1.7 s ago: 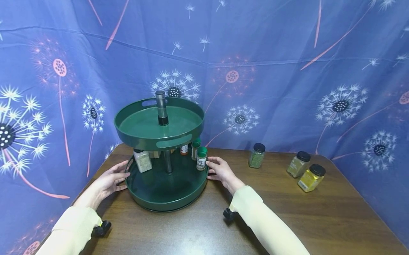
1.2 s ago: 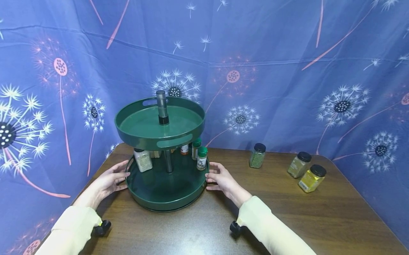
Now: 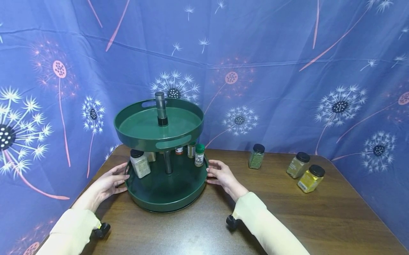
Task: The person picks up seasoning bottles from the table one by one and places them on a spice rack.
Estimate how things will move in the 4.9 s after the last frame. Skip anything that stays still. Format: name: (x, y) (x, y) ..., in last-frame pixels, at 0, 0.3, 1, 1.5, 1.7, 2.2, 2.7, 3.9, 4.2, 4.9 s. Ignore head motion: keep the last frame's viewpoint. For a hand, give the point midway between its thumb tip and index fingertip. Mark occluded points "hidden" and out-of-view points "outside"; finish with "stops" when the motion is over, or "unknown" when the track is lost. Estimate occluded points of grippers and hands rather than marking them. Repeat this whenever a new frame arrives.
right hand: (212, 166) (212, 165) (214, 164) (232, 159) (240, 154) (257, 142) (270, 139) (263, 149) (260, 150) (259, 154)

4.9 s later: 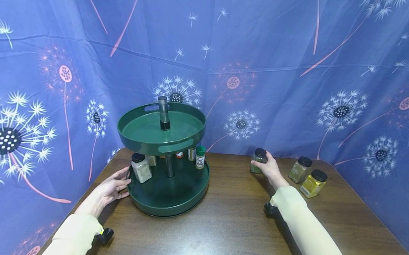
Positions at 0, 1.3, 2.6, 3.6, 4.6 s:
black-lidded jar of dark green herbs: (258, 161) (257, 155) (240, 152) (218, 154) (202, 163)
right hand: (261, 158) (259, 150) (241, 146) (218, 149) (201, 158)

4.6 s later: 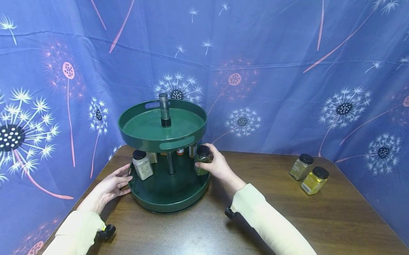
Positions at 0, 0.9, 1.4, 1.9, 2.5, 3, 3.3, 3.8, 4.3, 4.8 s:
right hand: (202, 155) (199, 162) (200, 162) (201, 161) (209, 157) (222, 154) (232, 151) (247, 150) (263, 149) (281, 151)

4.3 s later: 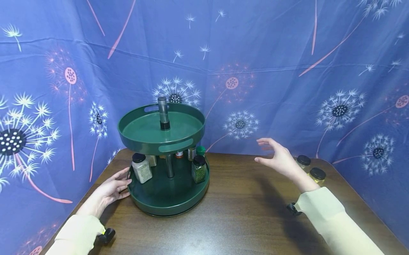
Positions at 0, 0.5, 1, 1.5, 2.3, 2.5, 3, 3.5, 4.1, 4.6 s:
black-lidded jar of yellow seasoning: (317, 176) (317, 176) (317, 176) (317, 176) (317, 176) (317, 176) (310, 181) stops
right hand: (261, 151) (278, 152) (292, 156) (306, 162) (321, 169) (322, 171) (321, 173) (319, 176) stops

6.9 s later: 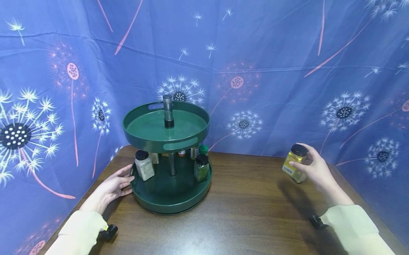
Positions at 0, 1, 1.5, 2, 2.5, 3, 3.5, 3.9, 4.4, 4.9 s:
black-lidded jar of yellow seasoning: (295, 161) (265, 155) (256, 152) (247, 152) (239, 153) (228, 155) (213, 159) (205, 165) (199, 171) (197, 175)
right hand: (300, 153) (269, 149) (260, 146) (250, 146) (242, 148) (230, 150) (215, 154) (206, 159) (201, 166) (198, 170)

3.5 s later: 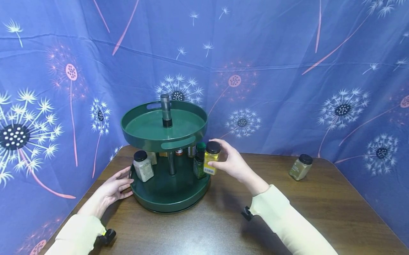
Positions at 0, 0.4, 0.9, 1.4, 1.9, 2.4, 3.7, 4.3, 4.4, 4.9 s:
black-lidded jar of yellow seasoning: (212, 158) (203, 164) (198, 170) (196, 174) (195, 176) (194, 177) stops
left hand: (134, 175) (133, 175) (134, 175) (133, 175) (134, 175) (133, 175) (134, 175) (133, 172) (134, 170) (134, 166)
right hand: (213, 152) (205, 158) (199, 164) (197, 169) (195, 172) (195, 174) (199, 173) (214, 165) (215, 166) (216, 170)

